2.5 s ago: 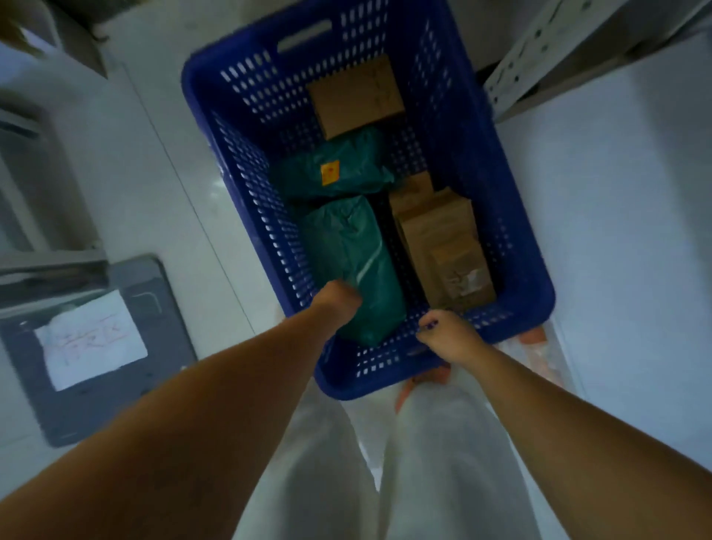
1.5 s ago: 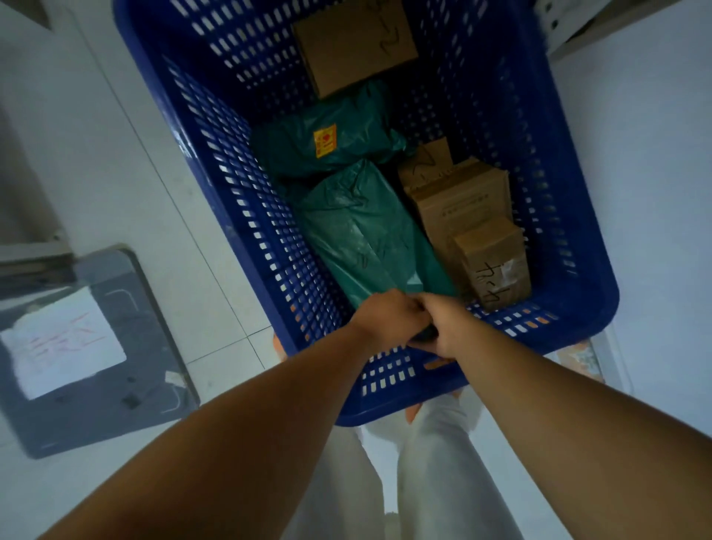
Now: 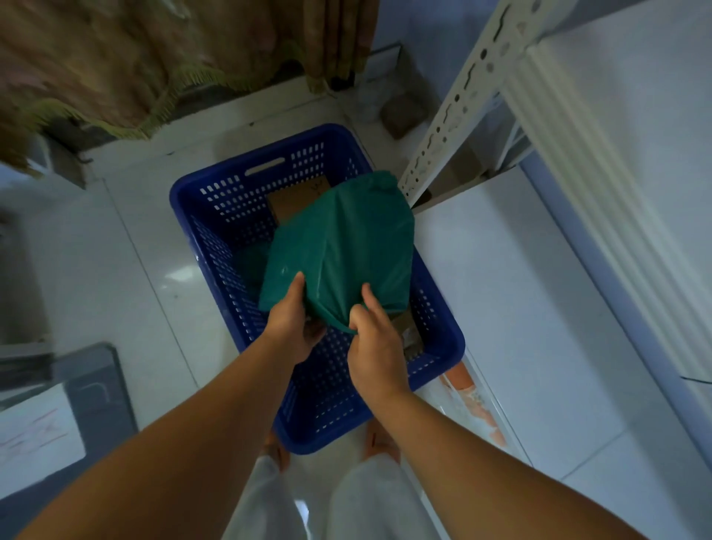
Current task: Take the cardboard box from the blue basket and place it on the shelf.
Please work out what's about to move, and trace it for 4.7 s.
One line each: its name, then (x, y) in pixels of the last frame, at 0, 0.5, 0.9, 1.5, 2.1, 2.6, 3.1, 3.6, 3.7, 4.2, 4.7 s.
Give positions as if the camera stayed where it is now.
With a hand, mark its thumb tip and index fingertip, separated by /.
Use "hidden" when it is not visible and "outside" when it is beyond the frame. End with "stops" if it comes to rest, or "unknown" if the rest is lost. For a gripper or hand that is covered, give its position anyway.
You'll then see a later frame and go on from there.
large green plastic package with white label: (343, 249) (316, 290) (354, 316) (368, 321) (393, 344) (390, 341) (330, 100) hidden hidden hidden hidden
left hand: (308, 274)/(314, 290) (253, 275)/(279, 309) (297, 273)/(281, 310) (314, 336)/(310, 343) (325, 330)/(318, 343) (350, 339)/(345, 345) (197, 173)/(240, 177) unknown
right hand: (364, 330)/(357, 329) (310, 363)/(286, 325) (319, 391)/(308, 379) (365, 369)/(372, 356) (400, 334)/(420, 342) (431, 327)/(422, 324) (454, 168)/(502, 19) unknown

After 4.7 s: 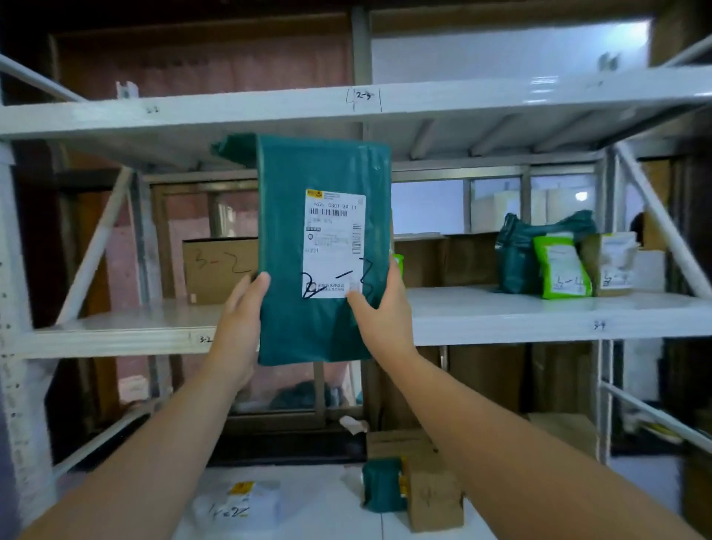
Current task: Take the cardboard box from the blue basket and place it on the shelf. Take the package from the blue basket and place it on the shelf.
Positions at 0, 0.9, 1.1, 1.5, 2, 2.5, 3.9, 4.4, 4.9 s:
large green plastic package with white label: (324, 249) (361, 126) (345, 57) outside outside (379, 39) (354, 61) hidden hidden
left hand: (263, 273)/(274, 268) (351, 196)/(317, 159) (349, 175)/(297, 81) (336, 97)/(294, 28) (361, 52)/outside (356, 66)/(351, 63) (278, 111)/(279, 107) unknown
right hand: (352, 287)/(374, 248) (409, 158)/(446, 108) (394, 117)/(403, 76) (385, 44)/(397, 3) (400, 45)/outside (405, 71)/(397, 53) (281, 123)/(277, 103) unknown

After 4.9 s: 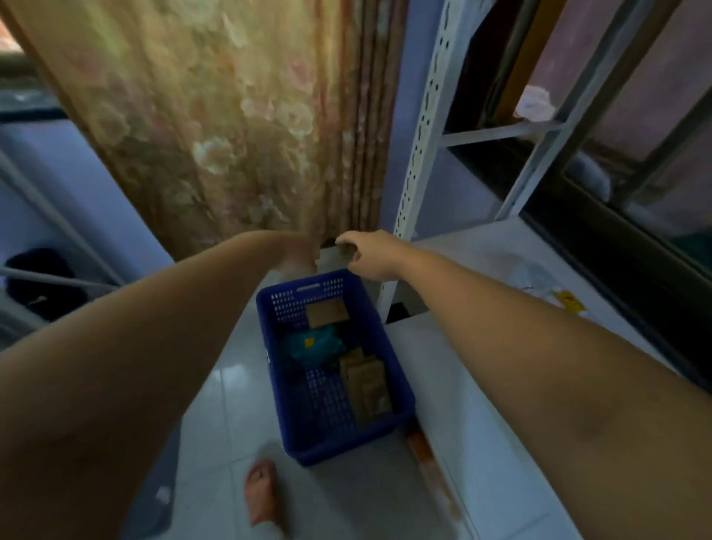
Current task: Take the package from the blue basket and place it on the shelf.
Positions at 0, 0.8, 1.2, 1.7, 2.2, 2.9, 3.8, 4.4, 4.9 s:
small cardboard box marked 4-4: (376, 399) (376, 399) (372, 385) (371, 402) (338, 364) (326, 285) (490, 252) outside hidden
left hand: (311, 268)/(313, 258) (314, 344)/(316, 348) (321, 393)/(324, 398) (331, 410)/(334, 405) (335, 375)/(322, 358) (315, 305)/(313, 267) (443, 283)/(477, 197) outside unknown
right hand: (349, 261)/(335, 236) (345, 366)/(348, 368) (365, 390)/(360, 384) (374, 398)/(367, 384) (337, 350)/(345, 357) (347, 276)/(347, 284) (554, 250)/(547, 256) outside unknown

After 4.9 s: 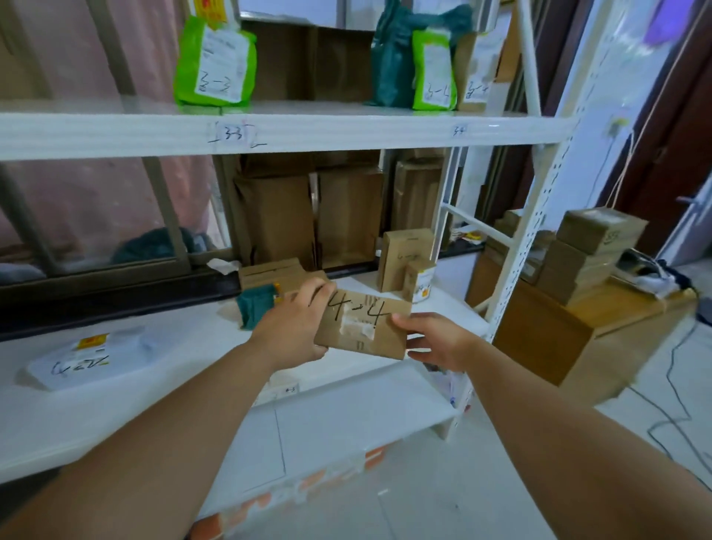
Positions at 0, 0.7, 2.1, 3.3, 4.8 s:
small cardboard box marked 4-4: (363, 323) (451, 303) (452, 271) (429, 293) hidden
left hand: (333, 347)/(335, 280) (418, 304)/(410, 297) (427, 297)/(415, 301) (287, 430)/(275, 435) outside
right hand: (390, 317)/(388, 324) (463, 326)/(452, 302) (446, 293)/(443, 296) (314, 386)/(315, 384) outside

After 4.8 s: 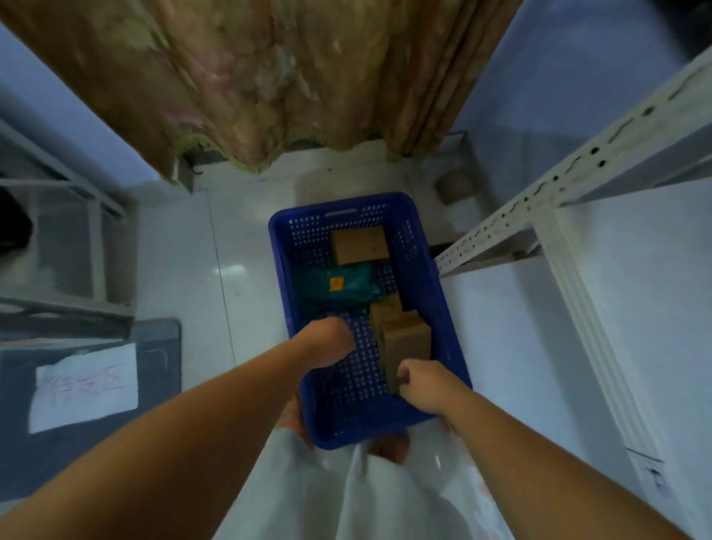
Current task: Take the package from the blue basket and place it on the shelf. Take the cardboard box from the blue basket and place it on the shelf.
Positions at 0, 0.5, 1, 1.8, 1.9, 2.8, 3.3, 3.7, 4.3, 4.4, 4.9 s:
taped cardboard box marked 3-3-4118: (405, 345) (405, 345) (401, 352) (383, 359) (380, 356) (437, 330) outside outside hidden hidden hidden
left hand: (344, 337)/(342, 341) (340, 341)/(340, 344) (348, 349)/(347, 351) (358, 349)/(347, 334) (368, 349)/(349, 317) (420, 357)/(446, 244) outside unknown
right hand: (400, 385)/(399, 380) (395, 365)/(393, 366) (405, 344)/(395, 316) (376, 357)/(368, 316) (370, 352)/(368, 308) (468, 375)/(493, 276) outside unknown

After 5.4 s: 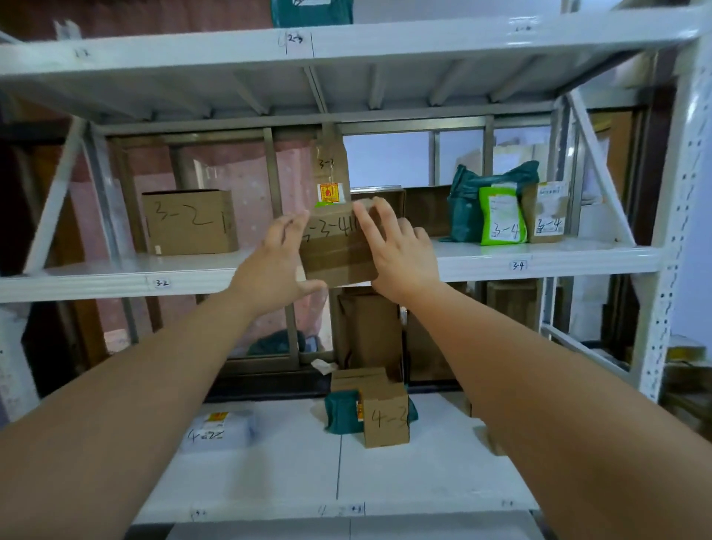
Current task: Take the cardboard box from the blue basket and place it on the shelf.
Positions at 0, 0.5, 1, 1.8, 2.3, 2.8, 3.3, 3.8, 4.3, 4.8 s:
taped cardboard box marked 3-3-4118: (338, 245) (369, 233) (369, 230) (381, 225) (385, 228) hidden hidden hidden hidden hidden
left hand: (328, 281)/(306, 205) (360, 239)/(353, 204) (362, 236)/(358, 207) (358, 241)/(357, 205) (289, 289)/(290, 284) (40, 486)/(33, 489) outside outside outside outside
right hand: (376, 273)/(356, 200) (399, 264)/(384, 205) (382, 238)/(390, 203) (386, 245)/(393, 201) (297, 287)/(293, 280) (107, 449)/(113, 441) outside outside outside outside

